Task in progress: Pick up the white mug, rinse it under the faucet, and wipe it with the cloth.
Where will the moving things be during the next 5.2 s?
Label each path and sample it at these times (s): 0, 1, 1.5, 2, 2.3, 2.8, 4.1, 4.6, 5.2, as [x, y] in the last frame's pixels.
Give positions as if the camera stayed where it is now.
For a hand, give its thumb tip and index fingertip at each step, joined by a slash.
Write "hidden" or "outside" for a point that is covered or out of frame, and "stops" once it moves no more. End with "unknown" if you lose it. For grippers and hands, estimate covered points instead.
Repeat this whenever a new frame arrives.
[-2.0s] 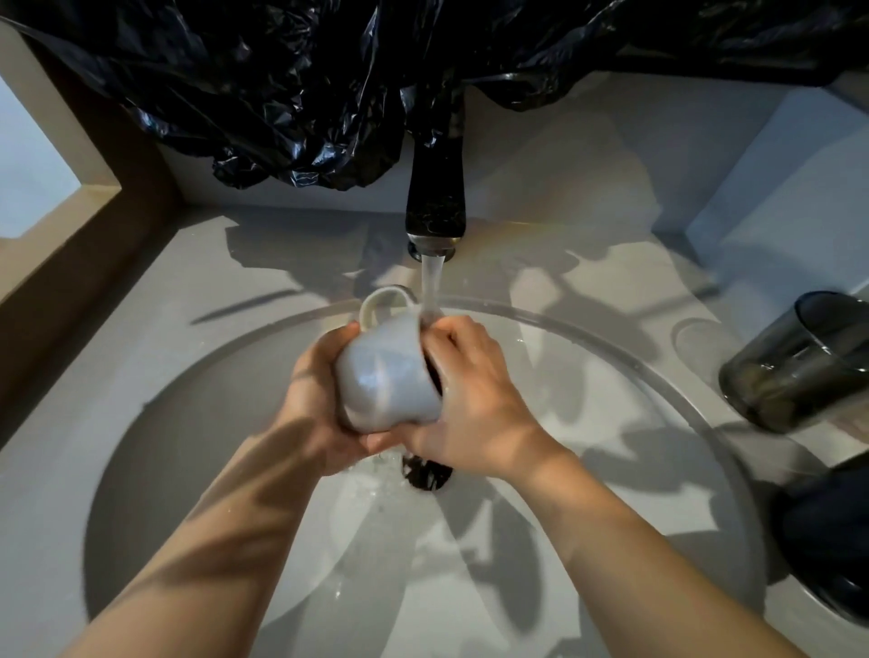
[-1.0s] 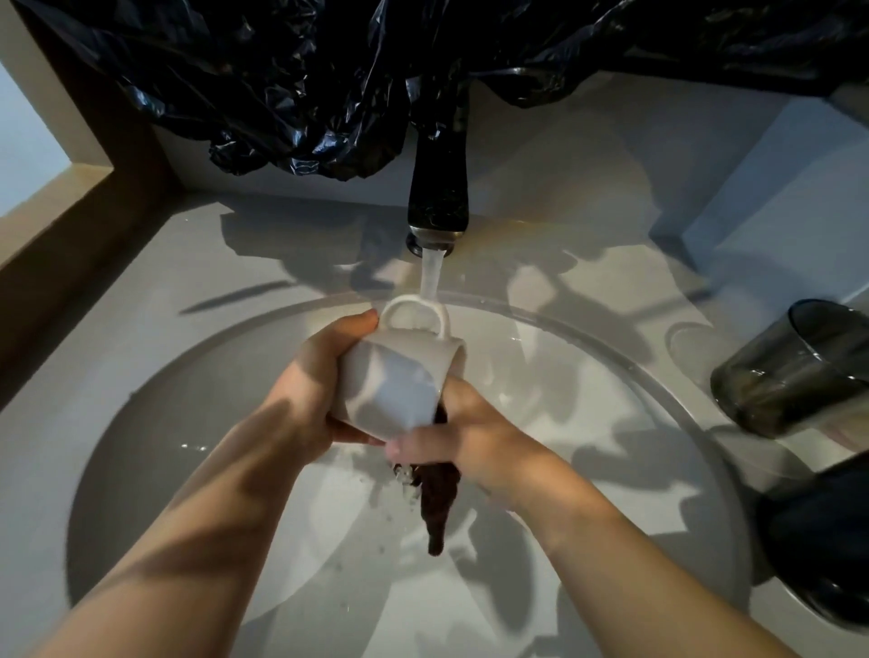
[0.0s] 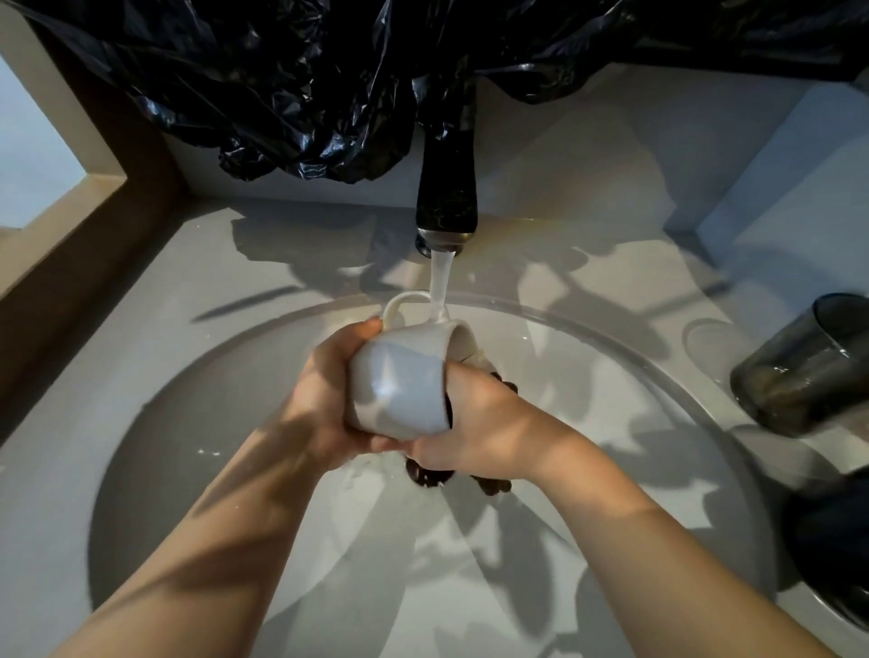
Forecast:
white mug: [406, 380] [434, 432] [421, 405] [412, 368] [437, 352] [454, 352] [372, 462] [354, 397] [388, 488]
dark brown cloth: [490, 478] [537, 474] [462, 366] [450, 354] [443, 458] [460, 432] [548, 522] [568, 520] [574, 536]
left hand: [386, 323]/[413, 352] [424, 341]/[411, 382] [382, 340]/[389, 385] [364, 325]/[375, 377] [368, 310]/[384, 357] [408, 335]/[419, 377] [390, 390]/[347, 439] [346, 418]/[371, 357] [389, 403]/[347, 459]
right hand: [394, 442]/[380, 398] [436, 453]/[430, 417] [426, 354]/[430, 328] [397, 363]/[391, 318] [475, 330]/[417, 349] [489, 344]/[430, 345] [503, 442]/[504, 445] [509, 434]/[520, 446] [531, 412]/[557, 450]

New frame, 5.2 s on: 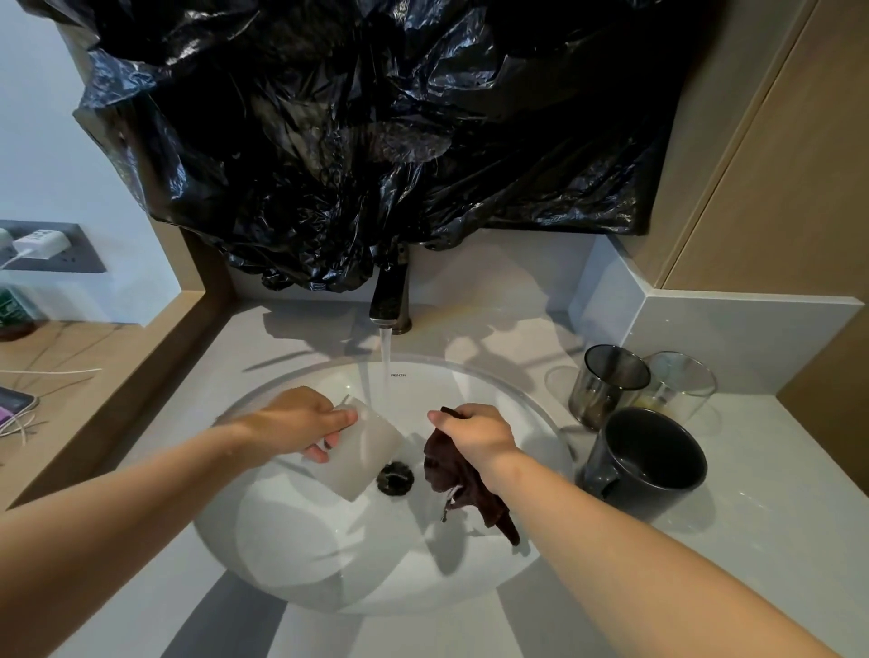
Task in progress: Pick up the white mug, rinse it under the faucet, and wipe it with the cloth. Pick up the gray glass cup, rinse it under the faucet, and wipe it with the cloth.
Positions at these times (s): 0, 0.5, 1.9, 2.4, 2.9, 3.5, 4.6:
white mug: [354, 450] [381, 430] [824, 601] [787, 517] [764, 498] [749, 513] [749, 513]
gray glass cup: [607, 385] [607, 385] [607, 385] [607, 385] [607, 385] [607, 385] [587, 360]
dark brown cloth: [459, 480] [451, 484] outside outside outside [826, 413] [705, 356]
left hand: [357, 409]/[333, 440] [344, 401]/[336, 432] [815, 572]/[839, 655] [817, 538]/[835, 555] [771, 533]/[749, 525] [681, 344]/[697, 362] [614, 377]/[576, 311]
right hand: [435, 412]/[448, 432] [450, 415]/[449, 431] outside outside outside [838, 311]/[843, 339] [708, 277]/[704, 301]

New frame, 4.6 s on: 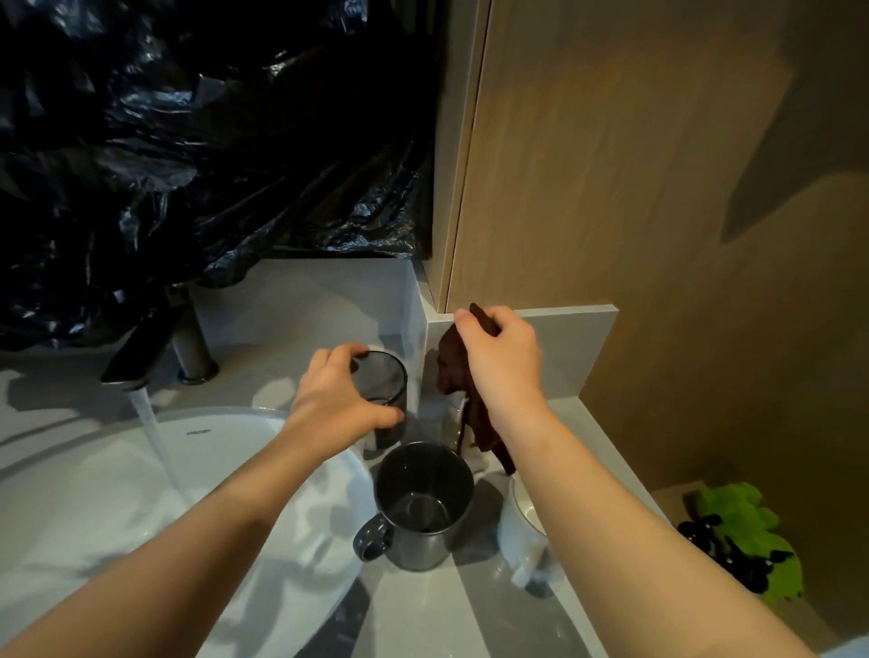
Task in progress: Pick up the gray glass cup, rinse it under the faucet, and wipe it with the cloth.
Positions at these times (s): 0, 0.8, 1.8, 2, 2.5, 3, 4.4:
gray glass cup: [376, 396] [142, 472] [151, 522] [158, 496] [172, 481] [161, 501] [151, 485]
dark brown cloth: [467, 383] [194, 460] [244, 506] [250, 505] [238, 489] [177, 508] [177, 512]
left hand: [402, 411]/[367, 344] [160, 482]/[147, 415] [143, 464]/[182, 495] [156, 442]/[176, 470] [168, 425]/[197, 451] [149, 431]/[190, 445] [130, 416]/[164, 449]
right hand: [463, 303]/[461, 328] [199, 388]/[191, 409] [249, 436]/[247, 459] [260, 434]/[254, 458] [252, 416]/[246, 444] [155, 425]/[155, 418] [198, 420]/[177, 433]

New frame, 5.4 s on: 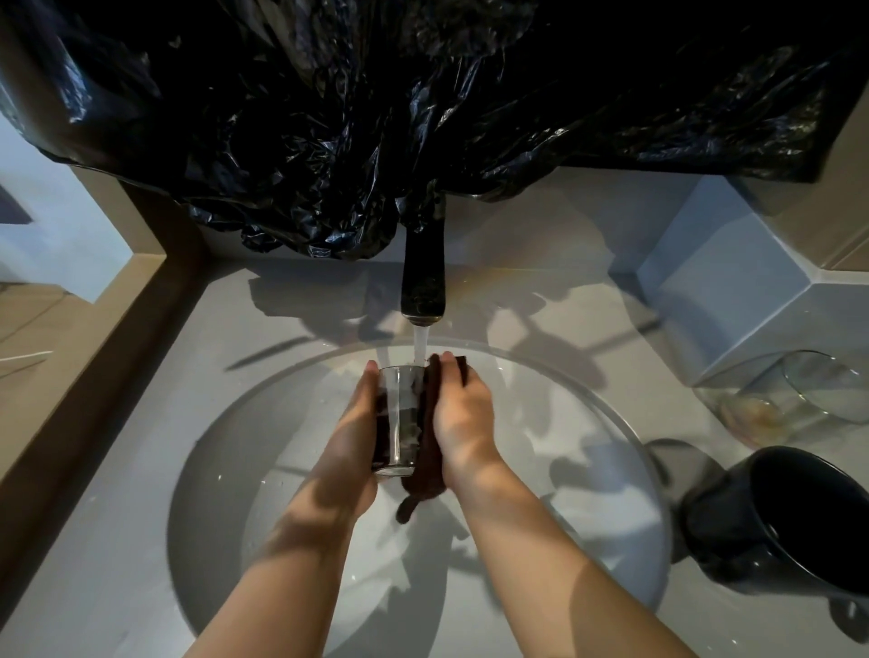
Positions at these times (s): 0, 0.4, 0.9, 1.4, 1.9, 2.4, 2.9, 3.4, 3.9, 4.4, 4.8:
gray glass cup: [399, 419] [408, 420] [398, 403] [409, 406] [406, 408] [404, 404] [406, 402] [400, 412] [394, 420] [399, 422] [392, 419]
left hand: [383, 359]/[429, 382] [380, 363]/[435, 383] [376, 347]/[423, 365] [396, 347]/[427, 374] [395, 351]/[417, 368] [387, 349]/[416, 369] [383, 350]/[417, 365] [394, 351]/[436, 371] [393, 358]/[422, 373] [401, 370]/[432, 371] [392, 375]/[426, 379]
right hand: [434, 344]/[415, 364] [431, 346]/[420, 360] [409, 355]/[408, 358] [445, 354]/[426, 365] [422, 349]/[414, 362] [435, 345]/[420, 361] [448, 345]/[421, 359] [403, 356]/[416, 347] [389, 372]/[417, 339] [400, 362]/[405, 335] [402, 376]/[407, 341]

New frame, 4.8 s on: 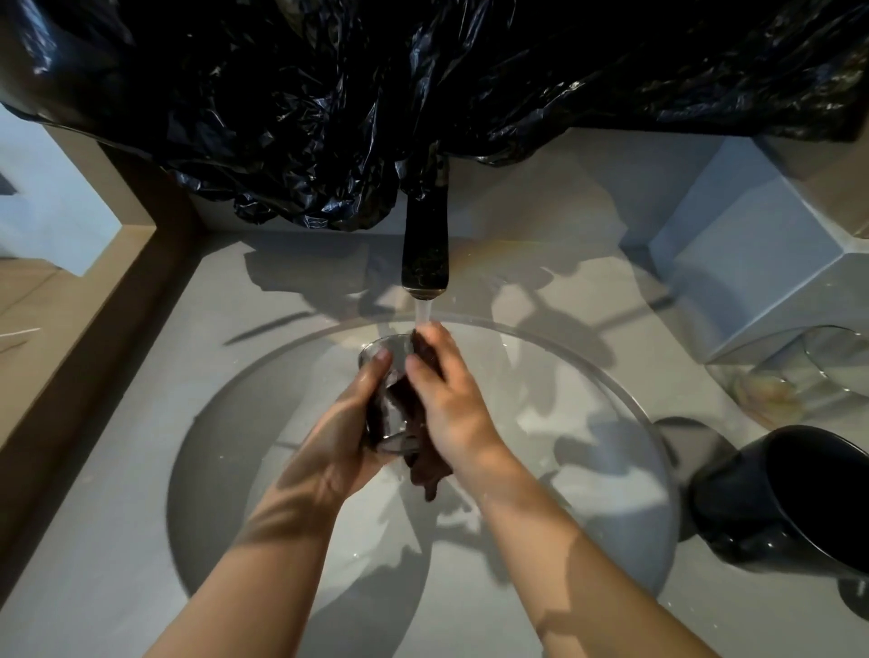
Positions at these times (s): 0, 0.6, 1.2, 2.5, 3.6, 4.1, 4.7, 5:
gray glass cup: [392, 397] [410, 393] [416, 414] [416, 411] [394, 392] [392, 386] [387, 375] [400, 377]
dark brown cloth: [425, 437] [436, 436] [445, 431] [451, 423] [457, 421] [457, 397] [452, 385] [469, 443]
left hand: [393, 352]/[428, 356] [403, 340]/[436, 342] [435, 375]/[434, 363] [443, 378]/[433, 359] [402, 349]/[425, 373] [387, 352]/[409, 368] [382, 336]/[409, 357] [394, 333]/[419, 362]
right hand: [403, 353]/[407, 317] [432, 337]/[414, 325] [434, 370]/[425, 340] [470, 357]/[451, 340] [417, 395]/[422, 366] [441, 340]/[449, 332] [439, 405]/[425, 346] [432, 406]/[391, 370]

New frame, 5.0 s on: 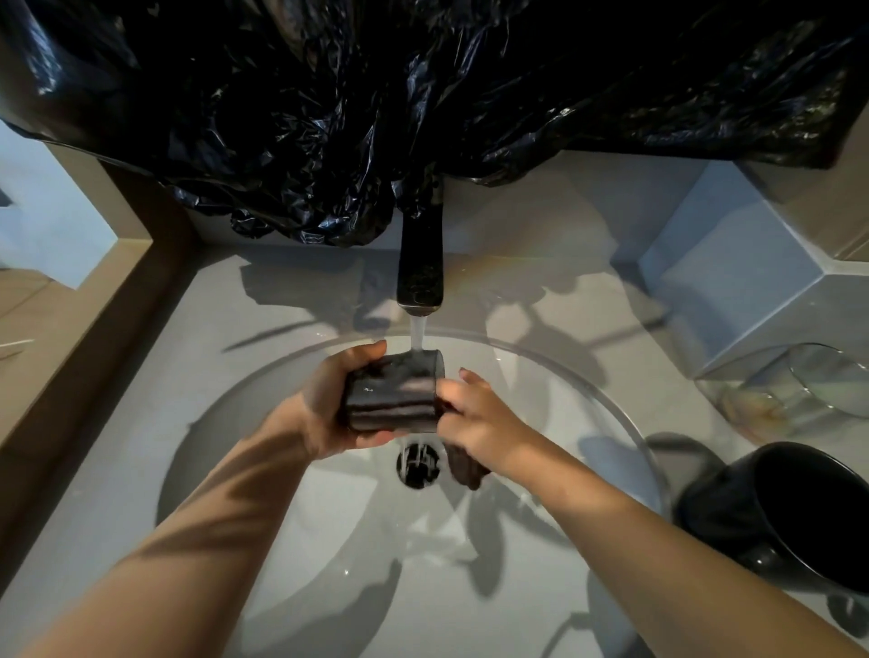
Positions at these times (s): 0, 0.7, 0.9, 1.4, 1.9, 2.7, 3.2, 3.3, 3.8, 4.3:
gray glass cup: [394, 391] [421, 376] [427, 378] [422, 393] [423, 410] [421, 393] [417, 402] [418, 411] [427, 402] [415, 406]
dark brown cloth: [463, 459] [468, 465] [448, 462] [449, 473] [447, 489] [478, 459] [470, 478] [473, 491] [457, 471] [489, 473]
left hand: [389, 348]/[413, 376] [412, 337]/[423, 370] [406, 319]/[420, 356] [401, 332]/[410, 353] [403, 362]/[410, 366] [406, 347]/[430, 386] [400, 360]/[418, 405] [402, 366]/[410, 411] [412, 354]/[416, 388] [414, 363]/[395, 374]
right hand: [426, 421]/[385, 384] [402, 414]/[397, 387] [401, 413]/[391, 382] [395, 409]/[389, 388] [402, 418]/[395, 397] [416, 382]/[415, 393] [403, 438]/[405, 415] [402, 471]/[398, 440] [425, 407]/[405, 387] [415, 428]/[418, 418]

